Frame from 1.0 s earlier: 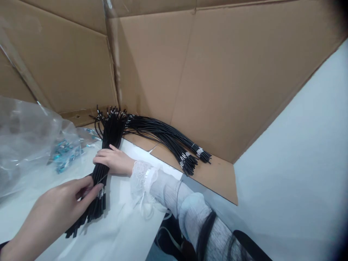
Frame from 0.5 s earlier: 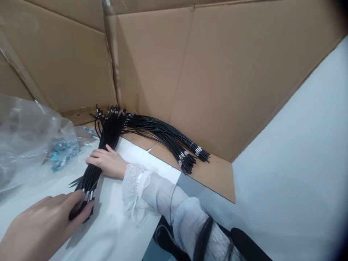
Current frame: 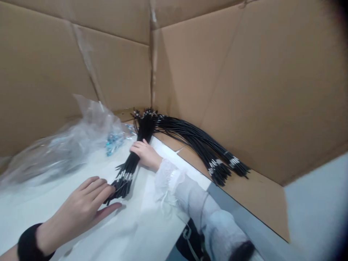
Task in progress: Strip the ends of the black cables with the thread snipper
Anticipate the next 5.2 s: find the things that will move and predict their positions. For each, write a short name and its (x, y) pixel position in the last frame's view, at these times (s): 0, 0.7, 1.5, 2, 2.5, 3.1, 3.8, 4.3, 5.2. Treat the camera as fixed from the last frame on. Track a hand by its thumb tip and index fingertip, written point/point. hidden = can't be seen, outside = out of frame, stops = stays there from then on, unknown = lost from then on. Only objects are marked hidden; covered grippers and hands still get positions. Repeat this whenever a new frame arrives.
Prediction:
bundle of black cables: (137, 151) (131, 147) (129, 144) (126, 145) (127, 144) (136, 147) (158, 150) (157, 151) (162, 145)
thin rubber band: hidden (112, 177) (88, 189) hidden hidden hidden hidden hidden hidden
left hand: (112, 199)/(109, 196) (102, 187)/(98, 196) (83, 194)/(82, 197) (92, 201)/(89, 206) (102, 220)/(115, 207) (66, 220)/(71, 221) (152, 148)/(148, 151) (151, 143)/(148, 145) (140, 146)/(141, 146)
right hand: (132, 159)/(129, 154) (114, 165)/(115, 165) (109, 162)/(111, 161) (105, 162)/(106, 160) (104, 164)/(104, 159) (132, 160)/(126, 159) (162, 168)/(155, 166) (161, 170)/(153, 168) (165, 155)/(162, 152)

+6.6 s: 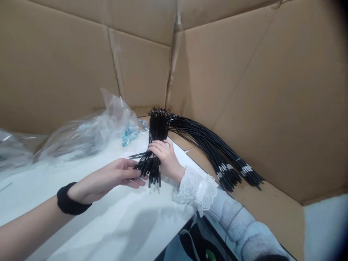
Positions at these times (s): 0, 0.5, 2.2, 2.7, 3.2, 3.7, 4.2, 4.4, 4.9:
bundle of black cables: (158, 141) (150, 147) (148, 149) (149, 146) (150, 152) (147, 150) (147, 149) (145, 148) (143, 147)
left hand: (144, 171)/(150, 173) (108, 185)/(109, 189) unknown
right hand: (154, 158)/(147, 153) (152, 173)/(141, 167) (114, 172)/(115, 170) (113, 165)/(111, 160) (161, 161)/(160, 152) (165, 151)/(165, 148) (170, 161)/(168, 161) (178, 140)/(177, 141) (160, 142)/(160, 148)

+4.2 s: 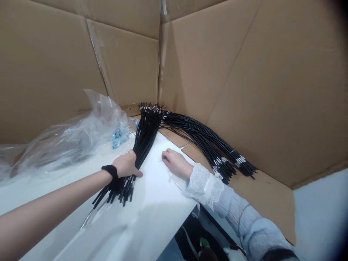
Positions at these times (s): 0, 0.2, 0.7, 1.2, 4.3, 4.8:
bundle of black cables: (140, 150) (139, 149) (136, 148) (132, 150) hidden (95, 206)
left hand: (141, 173)/(134, 158) (133, 172)/(132, 158) (131, 169)/(130, 157) (137, 165)/(137, 158) unknown
right hand: (166, 159)/(164, 159) (172, 138)/(171, 139) (154, 141)/(155, 148) (138, 141)/(131, 151) (178, 211)/(176, 208) (26, 24)/(60, 66)

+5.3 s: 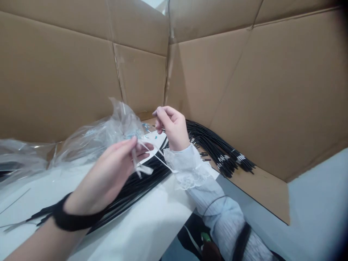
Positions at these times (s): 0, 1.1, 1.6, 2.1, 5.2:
bundle of black cables: (128, 190) (128, 190) (128, 190) (132, 180) (156, 178)
left hand: (140, 139)/(151, 145) outside (246, 247)/(230, 254) (206, 204)/(212, 205) unknown
right hand: (156, 104)/(154, 116) (208, 90)/(200, 90) unknown

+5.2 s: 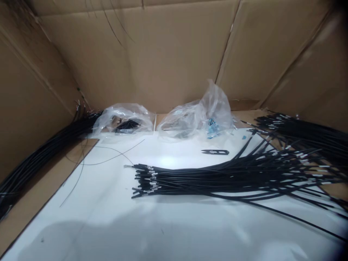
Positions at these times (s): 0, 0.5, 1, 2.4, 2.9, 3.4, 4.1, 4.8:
bundle of black cables: (223, 179) (220, 177) (221, 173) (221, 177) (221, 177) (214, 180) (222, 179) (220, 176)
single black cable: hidden hidden hidden hidden hidden (199, 148) (215, 167) (211, 165)

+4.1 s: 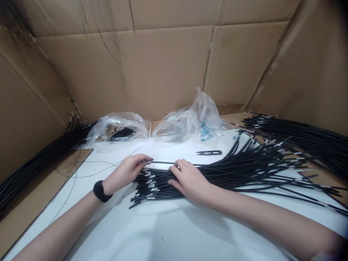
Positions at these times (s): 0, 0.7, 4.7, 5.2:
bundle of black cables: (217, 177) (214, 174) (221, 169) (220, 169)
single black cable: (209, 165) (206, 154) stops
left hand: (148, 162)/(154, 162) (143, 185)/(146, 179) (147, 189)/(153, 189) unknown
right hand: (170, 180)/(172, 174) (175, 175)/(175, 174) (177, 177)/(180, 175) (183, 208)/(189, 211)

